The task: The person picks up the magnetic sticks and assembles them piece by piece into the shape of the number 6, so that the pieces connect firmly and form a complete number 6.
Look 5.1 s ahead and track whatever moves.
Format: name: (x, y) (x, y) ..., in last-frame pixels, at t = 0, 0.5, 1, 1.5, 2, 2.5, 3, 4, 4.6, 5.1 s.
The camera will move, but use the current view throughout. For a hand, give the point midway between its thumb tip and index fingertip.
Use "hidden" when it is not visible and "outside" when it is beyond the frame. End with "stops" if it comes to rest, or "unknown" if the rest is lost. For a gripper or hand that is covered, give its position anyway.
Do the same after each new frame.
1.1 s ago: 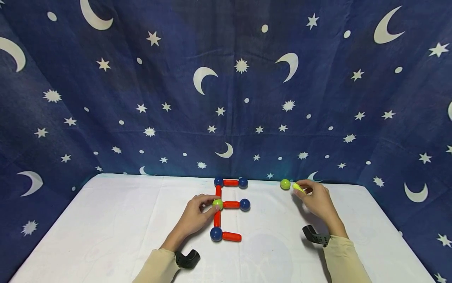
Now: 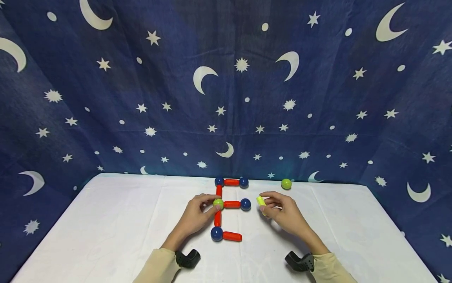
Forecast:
lime green magnetic stick: (262, 204) (253, 212) (250, 215) stops
right hand: (262, 204) (252, 209) (249, 211) (246, 213) (246, 214) (246, 214) (250, 213) (283, 189) (291, 182) (288, 183)

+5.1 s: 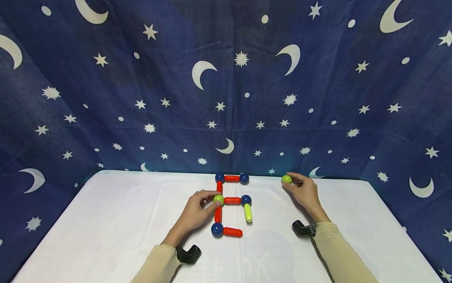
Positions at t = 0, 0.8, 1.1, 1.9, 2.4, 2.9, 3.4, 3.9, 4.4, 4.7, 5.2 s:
lime green magnetic ball: (287, 181) (270, 188) (263, 196) (257, 219) (251, 228) stops
left hand: (222, 200) (222, 200) (222, 200) (222, 200) (222, 200) (222, 200) (223, 200) (222, 200) (221, 208) (222, 229) (222, 233)
right hand: (289, 179) (271, 188) (263, 198) (258, 221) (252, 230) (250, 231) stops

